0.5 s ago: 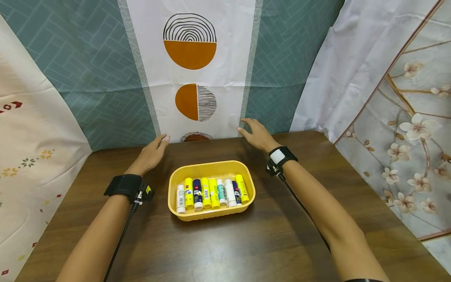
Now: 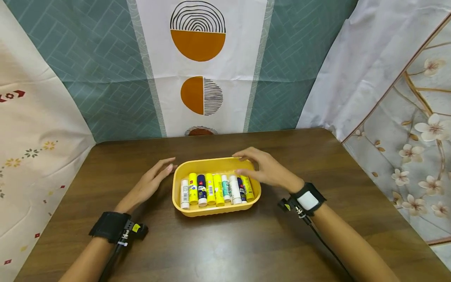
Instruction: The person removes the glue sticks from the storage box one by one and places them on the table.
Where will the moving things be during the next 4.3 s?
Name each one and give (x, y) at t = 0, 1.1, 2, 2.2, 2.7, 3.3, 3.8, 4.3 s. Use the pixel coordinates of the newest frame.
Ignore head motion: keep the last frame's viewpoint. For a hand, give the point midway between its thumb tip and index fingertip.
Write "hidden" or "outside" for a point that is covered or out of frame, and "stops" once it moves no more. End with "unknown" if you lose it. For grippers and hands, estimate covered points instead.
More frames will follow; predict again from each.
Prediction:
white glue stick: (235, 190) (239, 179) (259, 167) (261, 173) (261, 181) (261, 191) stops
left hand: (170, 161) (176, 177) stops
right hand: (234, 163) (235, 179) (254, 166) (256, 171) (250, 177) (247, 167) (232, 187) (229, 188)

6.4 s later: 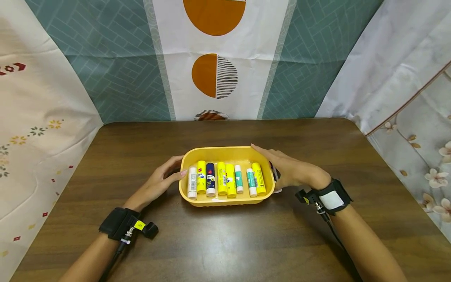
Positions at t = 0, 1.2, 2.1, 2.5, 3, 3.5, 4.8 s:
white glue stick: hidden (289, 179) (300, 190) stops
navy blue glue stick: (275, 174) (283, 193) stops
yellow glue stick: (259, 179) (259, 179) (259, 179) (259, 179) (259, 179) (258, 182) (278, 172)
right hand: (257, 171) (272, 166) (258, 156) (248, 169) (244, 178) (244, 179) (264, 169)

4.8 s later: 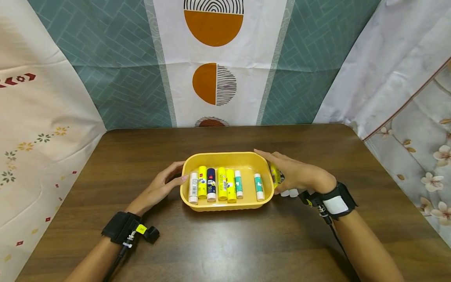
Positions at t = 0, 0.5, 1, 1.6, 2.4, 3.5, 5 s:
small teal and white glue stick: (259, 187) (259, 187) (259, 187) (257, 185) (259, 181) (274, 175) hidden
right hand: (262, 172) (262, 176) (262, 167) (246, 182) (247, 179) (258, 172) (237, 178)

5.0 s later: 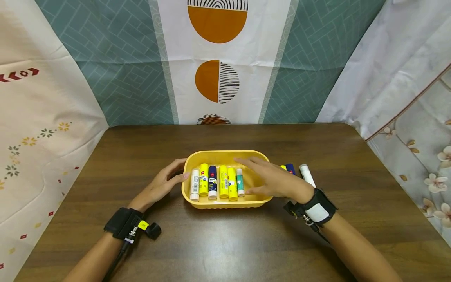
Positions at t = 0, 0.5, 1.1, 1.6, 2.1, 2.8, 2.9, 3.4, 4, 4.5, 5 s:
small teal and white glue stick: (240, 182) (240, 182) (240, 182) (240, 183) (240, 182) (250, 172) (253, 170) (265, 165) (281, 168) (282, 175) (282, 178)
right hand: (238, 176) (233, 181) (232, 182) (231, 181) (232, 181) (243, 171) (245, 169) (258, 162) (272, 164) (273, 172) (273, 174)

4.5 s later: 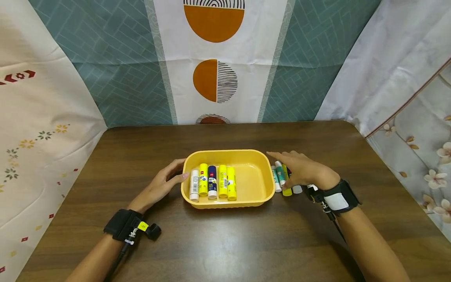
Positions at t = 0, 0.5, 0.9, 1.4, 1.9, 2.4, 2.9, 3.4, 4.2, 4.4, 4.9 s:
small teal and white glue stick: (280, 174) (281, 177) (281, 183) (281, 183) (281, 183) hidden hidden hidden hidden hidden hidden
left hand: (186, 167) (187, 167) (187, 167) (186, 166) (186, 167) (186, 167) (188, 168) (198, 161) (232, 188) (234, 188) (231, 181)
right hand: (272, 171) (272, 173) (272, 167) (253, 156) (246, 156) stops

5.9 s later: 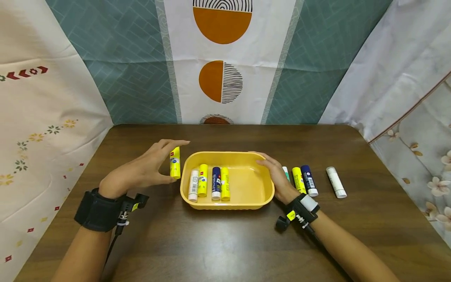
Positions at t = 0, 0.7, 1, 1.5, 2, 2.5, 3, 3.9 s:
yellow glue stick: (175, 163) (179, 183) (181, 182) (175, 189) stops
white glue stick with barcode: (194, 185) (194, 185) (194, 185) (194, 185) (192, 185) (191, 182) (183, 174) (164, 177)
left hand: (179, 162) (186, 180) (187, 178) (192, 177) (200, 187) (201, 181) (196, 174) (178, 176)

